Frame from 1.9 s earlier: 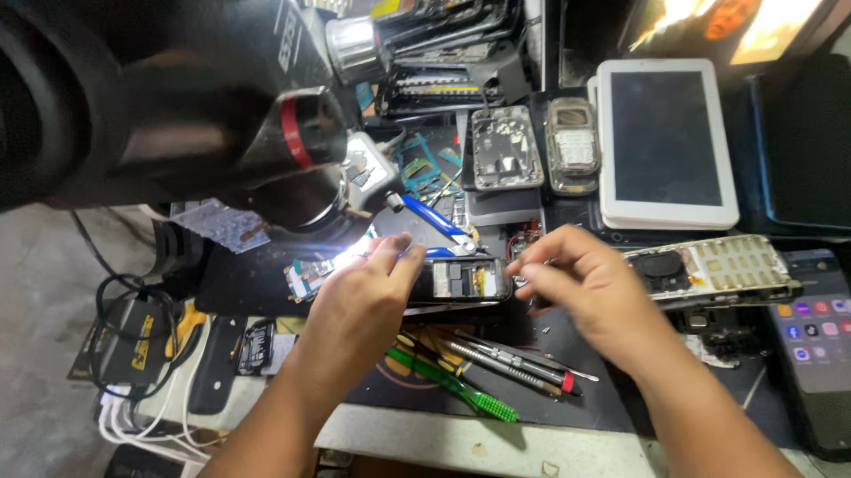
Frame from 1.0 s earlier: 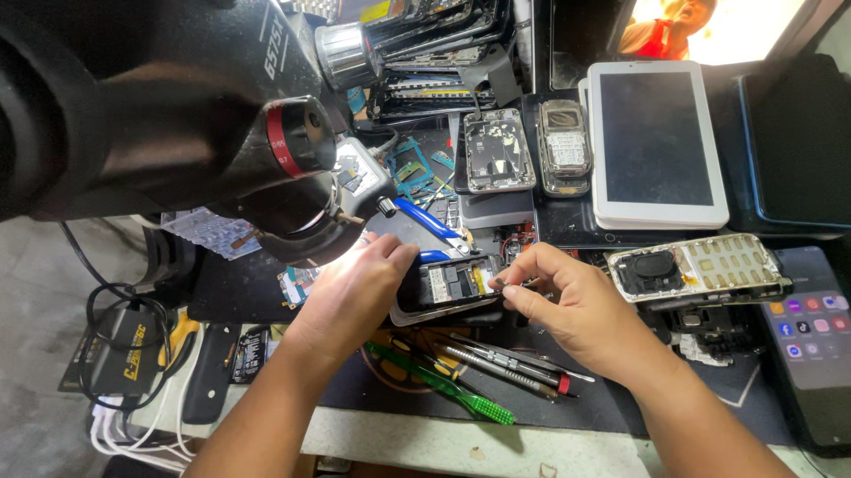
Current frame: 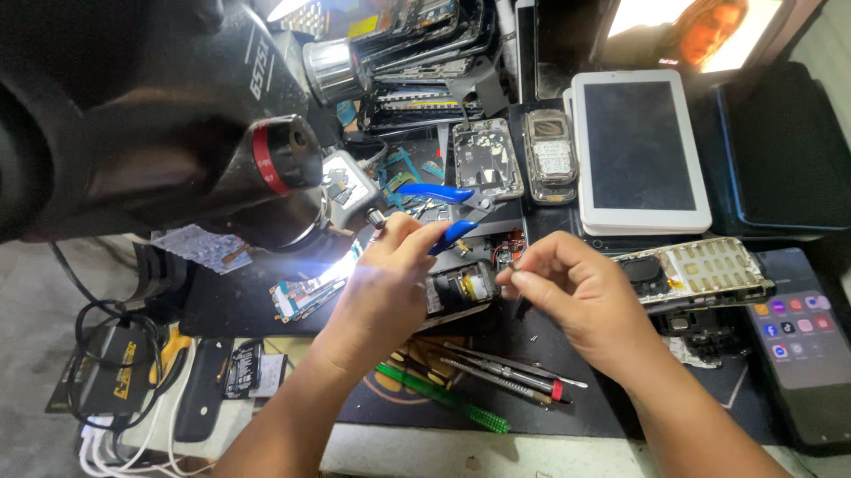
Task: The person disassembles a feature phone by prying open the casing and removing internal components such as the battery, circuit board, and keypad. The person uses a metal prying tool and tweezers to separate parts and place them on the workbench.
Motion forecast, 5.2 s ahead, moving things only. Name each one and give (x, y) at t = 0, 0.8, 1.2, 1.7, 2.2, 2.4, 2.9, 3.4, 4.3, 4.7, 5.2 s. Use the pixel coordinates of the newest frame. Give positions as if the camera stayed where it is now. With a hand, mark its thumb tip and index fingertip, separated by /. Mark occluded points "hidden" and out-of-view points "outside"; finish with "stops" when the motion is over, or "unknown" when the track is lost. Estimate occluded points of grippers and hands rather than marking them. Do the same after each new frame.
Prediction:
blue-handled flush cutters: (449, 212) (475, 239) (489, 273) (483, 277) (488, 282) (488, 285) (488, 287) (486, 293) (458, 249) (432, 235) (448, 247)
flat black prying tool: (523, 305) (564, 282) (567, 286) (563, 290) (554, 302) (557, 304) (560, 310) (560, 315) (570, 296) (566, 300) (558, 307)
tiny metal phone component: (511, 270) (547, 252) (549, 255) (542, 255) (538, 269) (539, 273) (537, 278) (533, 282) (545, 262) (536, 264) (528, 267)
left hand: (420, 267)/(445, 225) (456, 264)/(462, 259) (491, 308)/(484, 244) (487, 307)/(491, 248) (486, 314)/(495, 258) (485, 314)/(497, 262) (483, 316)/(496, 266) (477, 325)/(490, 274) (464, 266)/(455, 245) (445, 241)/(431, 222) (463, 262)/(453, 235)
right hand: (518, 278)/(518, 273) (570, 256)/(559, 240) (573, 260)/(571, 238) (566, 265)/(565, 239) (552, 280)/(543, 255) (554, 284)/(541, 259) (555, 288)/(538, 265) (556, 295)/(535, 270) (567, 264)/(559, 239) (553, 272)/(547, 251) (542, 281)/(532, 258)

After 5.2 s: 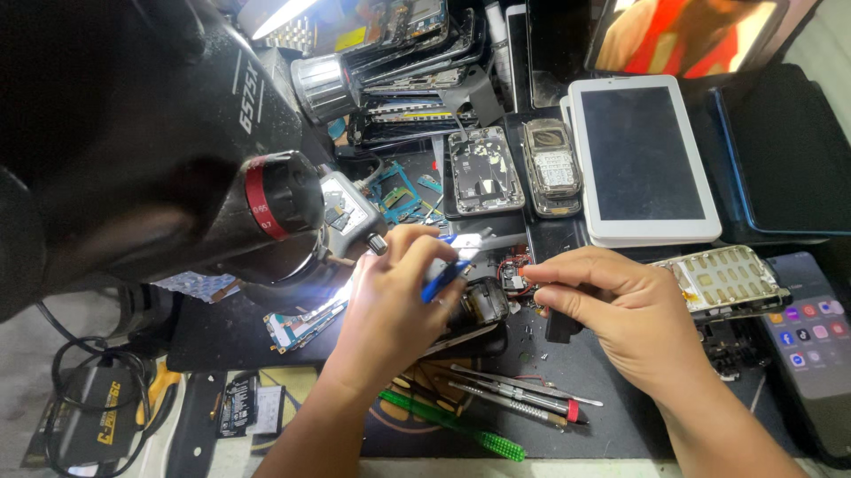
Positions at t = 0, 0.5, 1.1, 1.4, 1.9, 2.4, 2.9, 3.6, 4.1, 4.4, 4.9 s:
blue-handled flush cutters: (445, 267) (462, 453) (407, 419) (406, 426) (405, 440) stops
flat black prying tool: (562, 325) (584, 308) (552, 332) (522, 369) (546, 369) hidden hidden (562, 374) (568, 366) (571, 358) (570, 355)
tiny metal phone component: (529, 284) (556, 268) (517, 291) (479, 336) (494, 333) (486, 319) (491, 313) (489, 325) (492, 316) (493, 319) (492, 324)
left hand: (462, 282)/(450, 255) outside/(464, 437) (400, 466)/(428, 425) (449, 417)/(463, 391) (472, 355)/(505, 329) (473, 324)/(470, 314) (481, 323)/(482, 316) (477, 326)/(474, 332) (481, 325)/(476, 323) (475, 335)/(479, 319) (480, 353)/(482, 330)
right hand: (544, 299)/(532, 275) (569, 272)/(566, 251) (533, 300)/(526, 278) (497, 345)/(484, 329) (501, 339)/(491, 337) (506, 321)/(488, 314) (509, 310)/(502, 321) (507, 320)/(504, 339) (514, 311)/(507, 329) (518, 309)/(508, 317) (508, 324)/(501, 327)

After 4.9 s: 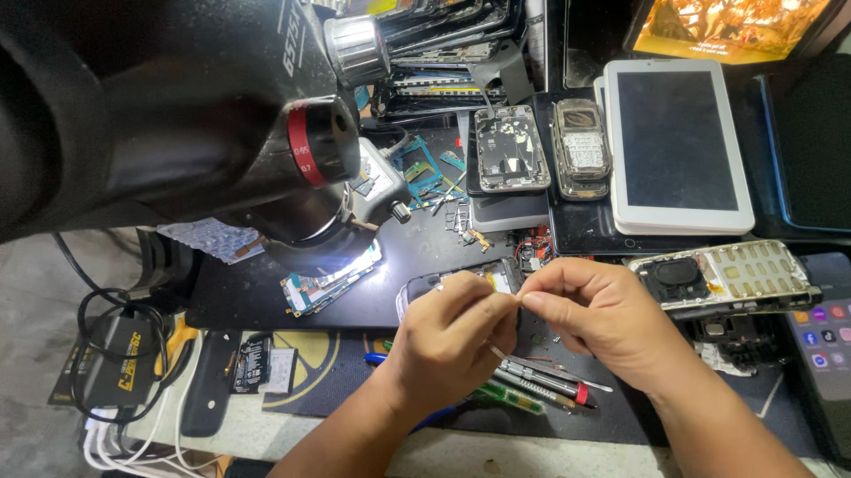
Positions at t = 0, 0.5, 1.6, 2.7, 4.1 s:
opened black feature phone: (459, 285) (459, 285) (459, 285) (479, 278) (510, 291)
left hand: (506, 324)/(512, 300) (415, 328)/(414, 322) (209, 361)/(201, 353) (461, 295)/(468, 280) (482, 330)/(484, 286)
right hand: (534, 300)/(525, 302) (558, 270)/(538, 289) (555, 264)/(532, 277) (619, 238)/(614, 244) (527, 470)/(544, 467)

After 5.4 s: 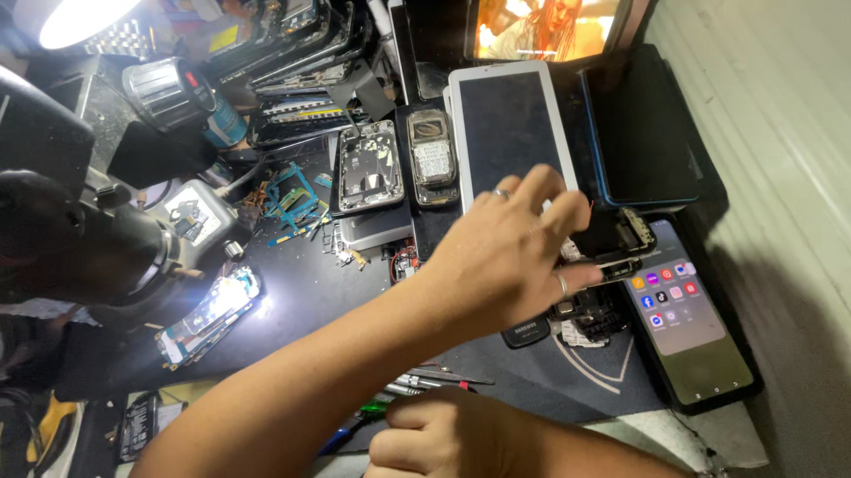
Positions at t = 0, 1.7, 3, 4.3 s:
blue smartphone with dark screen: (638, 133) hidden (441, 256) (445, 258)
right hand: outside/(417, 473) outside/(389, 464) (446, 262)/(412, 239) (526, 231)/(415, 223)

